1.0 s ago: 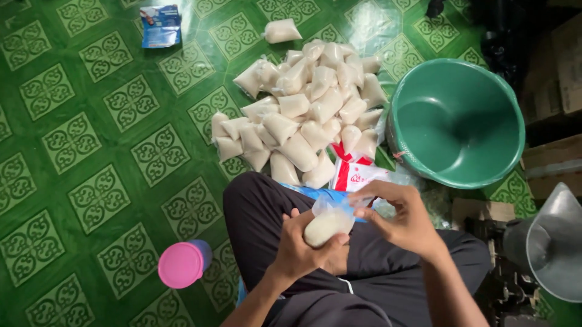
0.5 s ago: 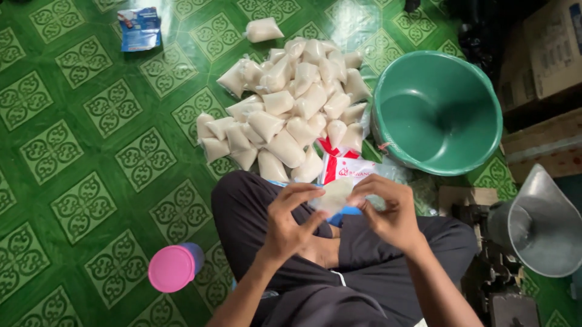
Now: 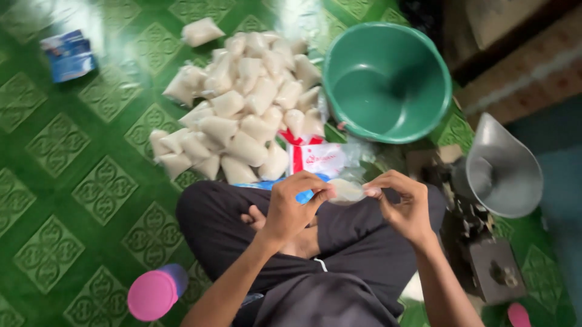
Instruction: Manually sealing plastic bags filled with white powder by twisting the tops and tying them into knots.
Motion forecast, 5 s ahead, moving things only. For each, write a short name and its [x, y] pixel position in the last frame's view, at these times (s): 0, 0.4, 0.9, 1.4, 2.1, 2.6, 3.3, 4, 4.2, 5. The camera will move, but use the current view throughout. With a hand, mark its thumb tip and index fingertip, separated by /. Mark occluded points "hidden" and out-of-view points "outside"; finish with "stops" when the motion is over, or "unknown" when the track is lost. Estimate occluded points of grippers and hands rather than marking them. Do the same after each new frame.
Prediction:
small clear plastic bag of white powder: [346, 191] [407, 207] [429, 221] [432, 219] [428, 223] [430, 225] [415, 229] hidden hidden [415, 230]
left hand: [334, 191]/[332, 189] [409, 219]/[416, 187] [399, 222]/[401, 211] [410, 219]/[406, 207] [394, 222]/[401, 215] [393, 221]/[395, 222] [394, 219]/[399, 222] [404, 212]/[402, 219] [401, 214]/[398, 221] [403, 214]/[395, 220]
right hand: [367, 187]/[365, 190] [422, 206]/[422, 207] [452, 218]/[450, 217] [452, 222]/[452, 221] [451, 223]/[451, 221] [444, 228]/[452, 208] [427, 234]/[431, 236] [424, 227]/[429, 215] [428, 226]/[434, 226] [430, 229]/[433, 237]

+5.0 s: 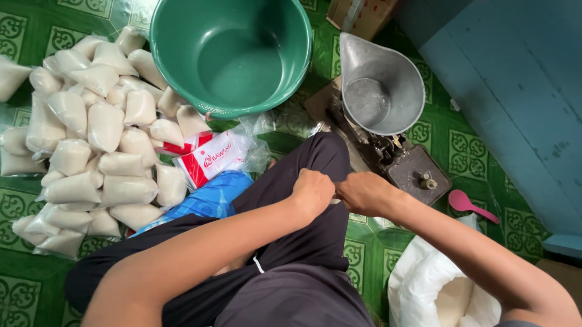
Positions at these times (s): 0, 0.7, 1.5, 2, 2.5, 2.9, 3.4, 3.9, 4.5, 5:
small clear plastic bag of white powder: [336, 199] [339, 201] [333, 199] [327, 201] [328, 204] [341, 190] [389, 212] [559, 288] [395, 238] [356, 242]
left hand: [320, 186]/[317, 196] [322, 200]/[320, 207] [330, 196]/[329, 213] [330, 202]/[337, 218] [332, 212]/[337, 226] [338, 190]/[330, 205] [393, 169]/[382, 170] [509, 275]/[486, 273] [359, 235]/[329, 232] [351, 212]/[321, 228]
right hand: [344, 196]/[352, 198] [349, 205]/[359, 209] [342, 196]/[351, 209] [340, 201]/[339, 218] [340, 211]/[339, 224] [346, 202]/[342, 208] [376, 184]/[382, 195] [493, 250]/[465, 255] [397, 196]/[387, 198] [376, 201]/[380, 207]

